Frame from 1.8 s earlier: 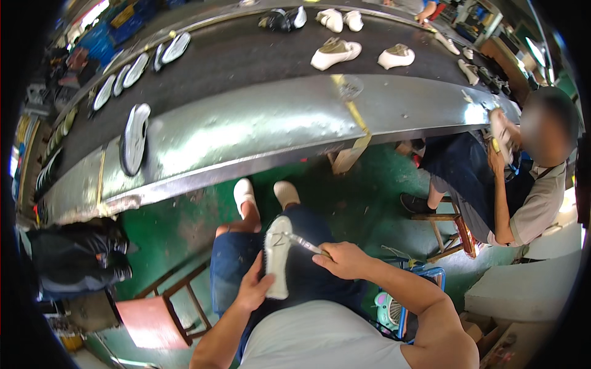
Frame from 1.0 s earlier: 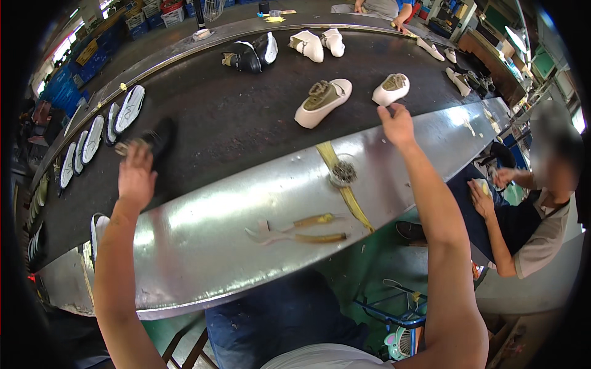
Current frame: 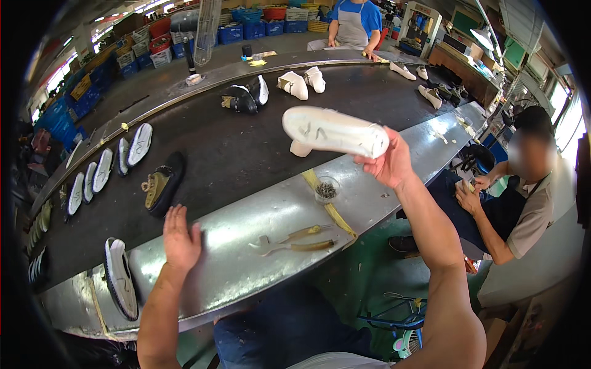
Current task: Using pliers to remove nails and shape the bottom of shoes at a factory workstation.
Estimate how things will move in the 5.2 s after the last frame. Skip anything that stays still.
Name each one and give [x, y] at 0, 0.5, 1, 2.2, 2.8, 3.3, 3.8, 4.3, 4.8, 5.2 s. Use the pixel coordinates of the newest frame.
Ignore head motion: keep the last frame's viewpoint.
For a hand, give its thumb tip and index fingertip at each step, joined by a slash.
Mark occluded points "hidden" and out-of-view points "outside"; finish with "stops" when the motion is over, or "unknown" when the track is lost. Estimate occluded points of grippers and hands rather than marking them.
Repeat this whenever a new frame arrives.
metal pliers with yellow handles: [290, 242] [290, 242] [287, 231] [308, 345] [310, 346] [333, 352] [332, 338] [327, 334] stops
white loafer on a last: [334, 133] [285, 353] outside outside outside outside outside hidden [154, 220] [164, 205]
left hand: [194, 226]/[182, 208] [305, 349]/[277, 308] [276, 351]/[248, 336] [280, 349]/[268, 334] [281, 350]/[269, 337] [283, 358]/[263, 345] outside [219, 365]/[187, 362] [169, 198]/[175, 174] [173, 211]/[178, 208]
right hand: [386, 127]/[359, 130] [286, 313]/[286, 318] [295, 238]/[297, 219] [319, 358]/[318, 356] [322, 354]/[319, 345] [341, 365]/[339, 362] [338, 351]/[338, 349] [334, 346]/[333, 346] [333, 343]/[330, 345] [332, 340]/[329, 342]

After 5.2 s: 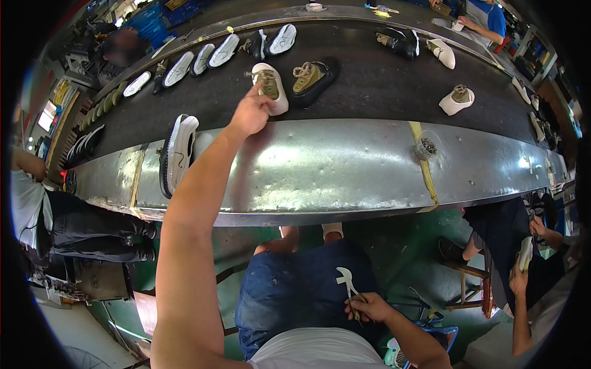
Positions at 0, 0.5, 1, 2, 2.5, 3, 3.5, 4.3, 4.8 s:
metal pliers with yellow handles: [351, 291] [351, 290] [351, 295] [320, 296] [322, 303] [351, 328] [322, 314] [312, 283] [339, 280]
white loafer on a last: [270, 89] [304, 213] stops
black loafer on a last: [178, 154] [173, 166] [283, 304] [299, 309] [301, 311] [303, 323] [308, 337] [309, 318] [315, 299]
left hand: [265, 110]/[272, 110] [186, 134]/[178, 125] [284, 289]/[278, 255] [296, 284]/[295, 269] [299, 290]/[299, 271] [302, 335]/[293, 305] [310, 355]/[296, 334] [319, 335]/[294, 297] [298, 294]/[305, 287]
right hand: [351, 303]/[346, 305] [351, 302]/[345, 303] [350, 306]/[346, 305] [321, 310]/[324, 305] [334, 320]/[339, 308] [348, 338]/[345, 326] [313, 330]/[310, 318] [306, 301]/[308, 294] [320, 304]/[338, 285]

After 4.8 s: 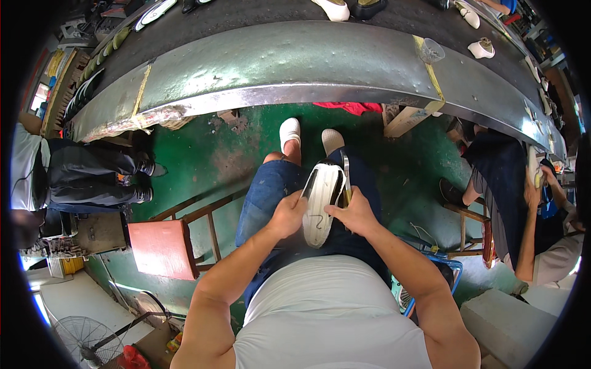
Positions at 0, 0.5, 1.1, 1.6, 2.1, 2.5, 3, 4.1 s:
metal pliers with yellow handles: [347, 183] [372, 212] [341, 213] [341, 214] [362, 202] [351, 192] [370, 209] [357, 211]
black loafer on a last: [321, 204] [328, 205] [334, 206] [329, 201] [331, 203] [332, 204] [331, 190] [333, 207]
left hand: [303, 199]/[310, 193] [323, 225]/[315, 197] [315, 200]/[329, 196] [305, 193]/[309, 193] [325, 207]/[328, 184] [316, 212]/[303, 197] [311, 223]/[305, 182] [328, 197]/[319, 204]
right hand: [327, 208]/[345, 190] [372, 227]/[369, 220] [365, 230]/[368, 220] [352, 231]/[354, 217] [367, 225]/[372, 227] [353, 203]/[363, 202] [365, 225]/[363, 220] [365, 232]/[363, 230]

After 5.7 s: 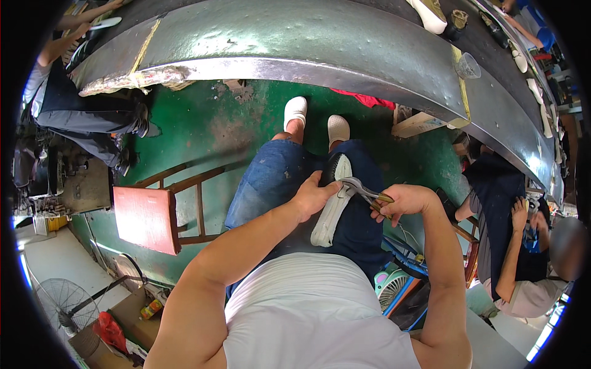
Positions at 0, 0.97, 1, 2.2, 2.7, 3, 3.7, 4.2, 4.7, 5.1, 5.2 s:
metal pliers with yellow handles: [368, 194] [357, 223] [354, 222] [349, 231] [340, 242] [348, 245] [362, 218] [354, 239] [343, 232] stops
left hand: [340, 183]/[327, 174] [341, 190]/[321, 179] [341, 190]/[318, 178] [336, 204]/[318, 181] [334, 203]/[313, 176] [338, 209]/[318, 176] [312, 248]/[309, 201] [313, 222]/[316, 197] [323, 232]/[306, 195] [322, 220]/[306, 191] [323, 222]/[307, 192]
right hand: [381, 213]/[375, 212] [366, 236]/[367, 223] [364, 237]/[363, 220] [360, 242]/[365, 234] [351, 256]/[357, 249] [353, 258]/[364, 255] [360, 231]/[364, 237] [360, 258]/[361, 251] [351, 248]/[360, 242] [350, 241]/[356, 234] [350, 242]/[357, 235]

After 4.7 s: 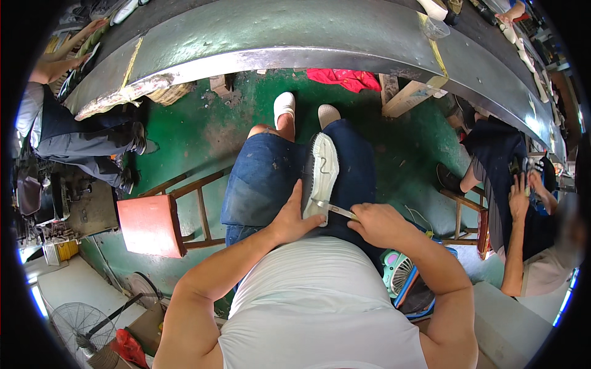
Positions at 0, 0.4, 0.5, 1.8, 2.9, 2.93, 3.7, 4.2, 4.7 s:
metal pliers with yellow handles: [339, 210] [340, 206] [340, 208] [369, 191] [403, 52] [401, 51] [401, 61] [396, 57] [385, 42]
black loafer on a last: [320, 180] [320, 174] [321, 175] [306, 75] outside outside outside stops
black loafer on a last: hidden hidden hidden outside outside outside outside outside [233, 8]
black loafer on a last: hidden hidden hidden outside outside outside outside outside [204, 3]
left hand: [319, 213]/[297, 179] [316, 201]/[298, 176] [317, 202]/[299, 177] [270, 65]/[319, 71] outside outside outside outside [193, 24]/[182, 34]
right hand: [349, 225]/[358, 218] [348, 218]/[353, 212] [347, 220]/[354, 212] [369, 202]/[368, 211] [407, 61]/[420, 49] [406, 62]/[418, 49] [404, 67]/[416, 56] [399, 65]/[411, 52] [389, 52]/[402, 43]

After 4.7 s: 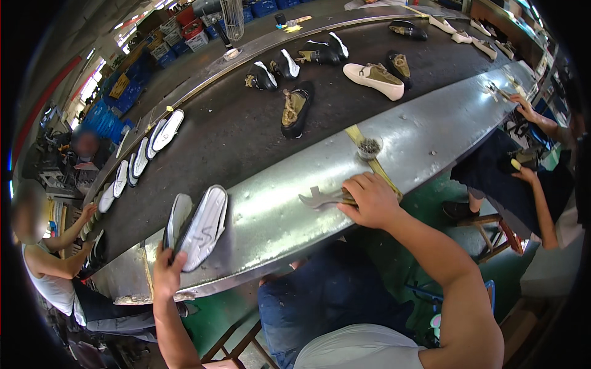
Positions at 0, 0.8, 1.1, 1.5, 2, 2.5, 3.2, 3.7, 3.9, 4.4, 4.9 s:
metal pliers with yellow handles: [334, 198] [355, 305] [360, 302] [366, 295] [362, 291] [368, 290] [370, 286] [372, 293] [373, 302] [351, 324] [342, 301]
black loafer on a last: [296, 109] [296, 109] [297, 104] [290, 106] [306, 216] [300, 240] [247, 145] stops
black loafer on a last: [203, 228] [204, 244] [204, 244] [204, 244] [204, 244] [204, 244] [204, 244] [231, 267] [309, 320] [333, 329] [331, 322]
black loafer on a last: [177, 224] [180, 243] stops
left hand: [183, 254]/[179, 259] [277, 164]/[253, 151] [301, 119]/[272, 112] [272, 120]/[283, 119] [288, 247]/[315, 219] [292, 269]/[307, 237] [235, 158]/[222, 145] [231, 247]/[212, 212] [304, 316]/[278, 283] [319, 317]/[310, 297] [315, 302]/[312, 287]
right hand: [342, 205]/[348, 187] [358, 314]/[362, 310] [363, 312]/[364, 308] [368, 305]/[367, 307] [363, 302]/[362, 306] [367, 298]/[365, 303] [375, 288]/[367, 298] [373, 307]/[369, 304] [374, 318]/[370, 311] [358, 339]/[351, 334] [350, 311]/[350, 304]

